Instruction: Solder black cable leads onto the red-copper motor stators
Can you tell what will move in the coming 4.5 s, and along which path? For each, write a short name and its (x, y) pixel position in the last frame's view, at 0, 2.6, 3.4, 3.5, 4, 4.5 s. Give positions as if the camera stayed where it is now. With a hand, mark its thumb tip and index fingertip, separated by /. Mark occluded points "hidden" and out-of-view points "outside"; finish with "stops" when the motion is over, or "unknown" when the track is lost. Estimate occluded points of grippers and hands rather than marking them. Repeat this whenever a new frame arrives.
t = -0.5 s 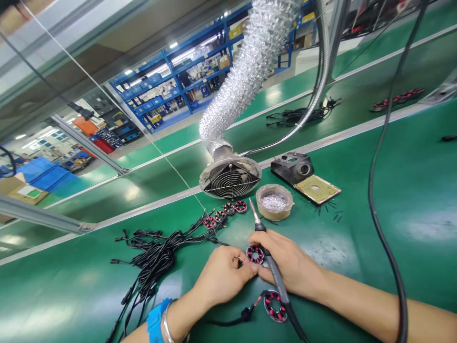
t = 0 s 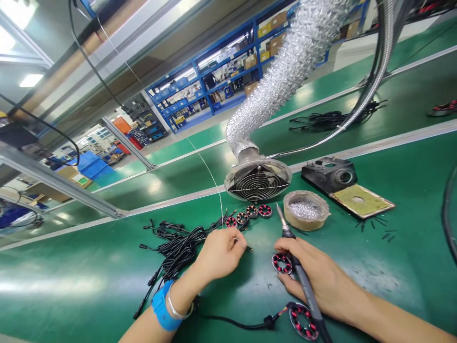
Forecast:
soldering iron: (301, 273) (298, 269) (299, 261) (295, 263) (293, 264) (304, 257)
bundled black cable: (179, 262) (199, 252) (190, 254) stops
left hand: (247, 244)/(247, 249) (267, 250)/(267, 271) (263, 246)/(264, 263) (263, 247)/(265, 263) (264, 248)/(263, 263) (268, 254)/(264, 266)
right hand: (285, 267)/(275, 250) (273, 259)/(270, 239) (271, 249)/(270, 232) (269, 247)/(268, 233) (270, 250)/(263, 241) (276, 243)/(270, 234)

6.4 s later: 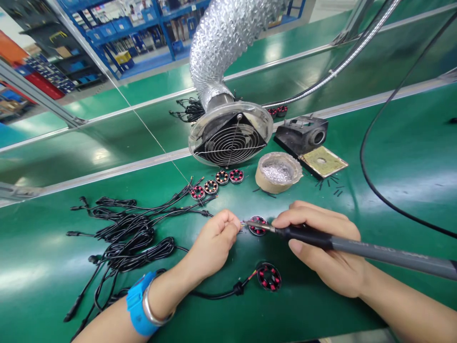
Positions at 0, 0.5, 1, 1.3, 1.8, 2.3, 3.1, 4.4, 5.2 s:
soldering iron: (331, 242) (336, 253) (284, 241) (269, 236) (273, 238) (279, 233) (336, 249) (345, 253) (276, 248)
red-copper motor stator: (258, 226) (258, 226) (254, 227) (256, 226) (259, 226) (262, 226) (260, 223) (260, 223) (249, 225)
right hand: (291, 232)/(277, 230) (295, 241)/(276, 236) (257, 220)/(241, 221) (249, 223)/(233, 224) (252, 223)/(241, 221) (257, 228)/(245, 214) (289, 233)/(268, 213) (300, 237)/(282, 222) (257, 235)/(241, 236)

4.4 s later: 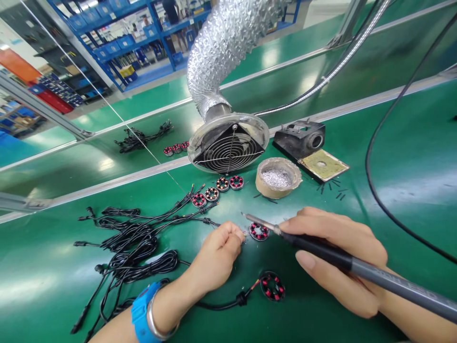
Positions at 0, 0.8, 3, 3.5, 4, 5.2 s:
soldering iron: (343, 261) (276, 256) hidden hidden hidden (288, 253)
red-copper motor stator: (259, 230) (248, 233) hidden hidden hidden (253, 228)
bunch of red-copper stators: (176, 149) (176, 149) (158, 146) (142, 154) (188, 176) (184, 177)
left hand: (248, 228)/(238, 242) (242, 236)/(243, 244) (167, 145)/(151, 134) (149, 151)/(144, 149) (190, 177)/(191, 163) (247, 230)/(238, 247)
right hand: (298, 245)/(279, 230) (257, 243)/(240, 245) unknown

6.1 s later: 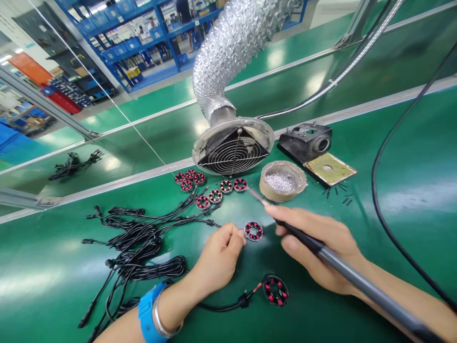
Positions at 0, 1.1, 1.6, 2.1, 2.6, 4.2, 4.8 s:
soldering iron: (321, 251) (351, 278) (315, 252) (282, 252) (280, 250) hidden (166, 119)
red-copper motor stator: (253, 231) (253, 231) (253, 231) (263, 242) (265, 241) hidden (163, 137)
red-copper motor stator: (275, 291) (275, 291) (275, 291) (275, 291) (275, 291) hidden (164, 147)
bundled black cable: (156, 270) (157, 268) (156, 269) (157, 270) (152, 270) hidden (93, 146)
bundled black cable: (210, 308) (210, 308) (210, 308) (210, 308) (210, 308) outside (88, 154)
left hand: (247, 229)/(242, 244) (247, 228)/(241, 246) (249, 228)/(245, 244) (247, 240)/(243, 250) (244, 243)/(247, 252) (53, 305)/(72, 283) (125, 161)/(124, 161)
right hand: (281, 233)/(264, 217) (311, 258)/(290, 251) (281, 229)/(268, 221) (266, 243)/(254, 237) (257, 236)/(252, 240) unknown

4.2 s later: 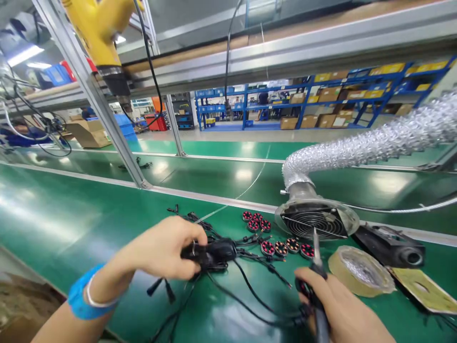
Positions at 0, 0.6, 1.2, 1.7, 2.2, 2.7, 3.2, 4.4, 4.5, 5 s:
soldering iron: hidden (249, 168) (289, 214) (417, 322) outside outside outside outside stops
bundled black cable: (211, 252) (207, 168) (217, 171) stops
bundled black cable: (204, 264) (203, 171) (210, 178) stops
bunch of red-copper stators: (256, 222) (256, 222) (258, 224) (256, 215) (325, 307) (321, 282) stops
red-copper motor stator: hidden hidden hidden hidden hidden outside (324, 334) (327, 333) stops
left hand: (192, 260)/(198, 253) (209, 182)/(206, 182) (247, 234)/(265, 214) (264, 222)/(262, 217) outside/(344, 302) (303, 321)/(304, 342) (309, 315)/(297, 327) (320, 325)/(306, 325) (319, 318)/(304, 319) outside

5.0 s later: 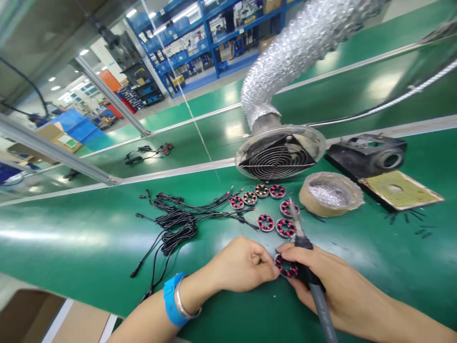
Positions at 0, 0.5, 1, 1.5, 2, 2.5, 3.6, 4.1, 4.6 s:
soldering iron: (313, 283) (316, 284) (315, 284) (317, 279) (316, 278) (315, 279) hidden hidden (317, 271)
bundled black cable: (176, 237) (176, 237) (176, 237) (176, 237) (164, 234) (179, 239) (145, 265) (155, 281) (161, 285)
left hand: (282, 277)/(272, 280) (268, 262)/(270, 259) (263, 250)/(274, 258) (226, 217)/(231, 216) (207, 214)/(209, 217) (187, 223)/(180, 226) (186, 231)/(184, 250) (238, 266)/(235, 260) (234, 273)/(232, 275)

